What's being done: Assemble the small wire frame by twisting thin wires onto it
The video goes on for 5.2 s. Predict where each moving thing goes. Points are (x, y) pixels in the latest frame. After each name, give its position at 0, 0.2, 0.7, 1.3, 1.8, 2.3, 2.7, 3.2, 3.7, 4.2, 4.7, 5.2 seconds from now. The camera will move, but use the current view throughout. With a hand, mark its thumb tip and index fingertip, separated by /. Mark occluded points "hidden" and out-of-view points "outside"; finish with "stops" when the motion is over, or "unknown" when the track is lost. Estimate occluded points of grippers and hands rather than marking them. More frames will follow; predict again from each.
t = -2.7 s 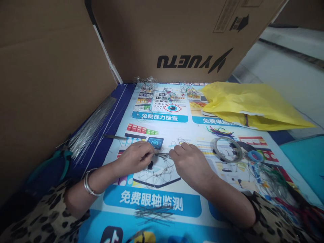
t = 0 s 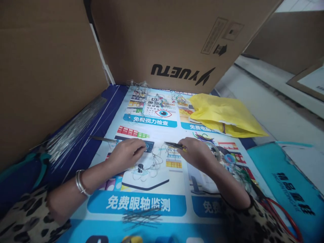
yellow-handled needle-nose pliers: (178, 146) (174, 149) (171, 148) (177, 147) (167, 151) (165, 156) (164, 153) (163, 155) (160, 156) (160, 159) (162, 157) (164, 154)
small silver wire frame: (149, 161) (149, 161) (148, 160) (148, 159) (147, 164) (149, 170) (147, 166) (144, 164) (144, 164) (144, 165) (144, 164) (141, 163)
left hand: (144, 149)/(144, 150) (144, 148)/(145, 148) (142, 145)/(143, 147) (140, 143)/(142, 142) (150, 155)/(148, 158) (158, 160)/(153, 167) (147, 148)/(145, 157) (141, 141)/(138, 148) (143, 143)/(138, 150) (144, 144)/(139, 150) (145, 145)/(143, 154) (143, 143)/(140, 151)
right hand: (181, 149)/(180, 149) (178, 151)/(177, 150) (174, 151)/(175, 151) (180, 150)/(179, 151) (169, 155)/(167, 156) (163, 159)/(162, 161) (161, 157)/(162, 156) (169, 154)/(164, 151) (168, 155)/(162, 152) (168, 156)/(162, 154) (166, 156)/(163, 155) (167, 154)/(164, 152)

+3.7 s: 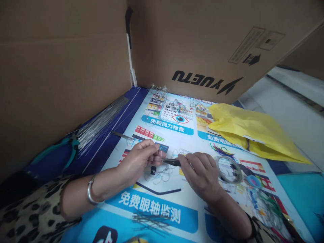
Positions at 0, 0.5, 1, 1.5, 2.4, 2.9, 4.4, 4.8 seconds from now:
yellow-handled needle-nose pliers: (176, 162) (176, 165) (177, 163) (179, 160) (168, 167) (167, 167) (178, 160) (180, 154)
small silver wire frame: (160, 167) (160, 168) (160, 166) (157, 165) (156, 172) (156, 172) (159, 167) (160, 164)
left hand: (162, 146)/(155, 151) (162, 147)/(157, 151) (164, 148)/(161, 156) (162, 146)/(158, 153) (164, 150)/(159, 157) (165, 150)/(159, 157) (163, 152)/(162, 158) (158, 145)/(158, 146)
right hand: (184, 162)/(178, 158) (184, 163)/(178, 160) (182, 163)/(178, 161) (182, 161)/(179, 158) (177, 165)/(170, 160) (175, 166)/(169, 159) (177, 162)/(176, 160) (182, 156)/(181, 153)

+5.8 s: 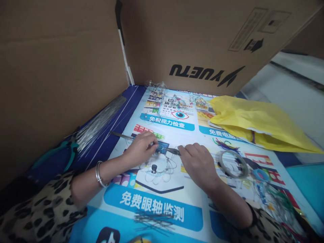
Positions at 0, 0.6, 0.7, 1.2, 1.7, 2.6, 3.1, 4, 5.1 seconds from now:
yellow-handled needle-nose pliers: (177, 152) (176, 152) (176, 152) (175, 151) (175, 151) (175, 151) (178, 153) (171, 158) (171, 157)
small silver wire frame: (160, 164) (160, 166) (160, 166) (162, 167) (162, 168) (160, 169) stops
left hand: (156, 145)/(156, 148) (160, 148)/(158, 151) (159, 147)/(158, 151) (159, 147)/(158, 151) (159, 148)/(158, 152) (161, 151)/(162, 152) (160, 151)/(160, 154) (159, 152)/(159, 156) (160, 152)/(158, 157)
right hand: (182, 152)/(179, 149) (183, 152)/(179, 148) (183, 152)/(180, 148) (181, 150)/(178, 147) (181, 150)/(177, 147) (179, 151)/(178, 150) (182, 153)/(179, 150) (178, 157)/(177, 158) (179, 157)/(177, 159)

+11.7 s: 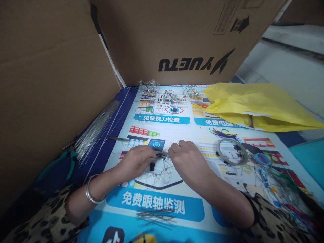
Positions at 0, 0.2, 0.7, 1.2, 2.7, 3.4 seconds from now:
yellow-handled needle-nose pliers: (166, 155) (167, 156) (173, 165) (175, 160) (170, 153) (172, 158)
right hand: (175, 155)/(173, 158) (175, 156)/(174, 158) (184, 164)/(180, 167) (185, 160)/(182, 164) (179, 153)/(177, 156) (184, 158)/(182, 163)

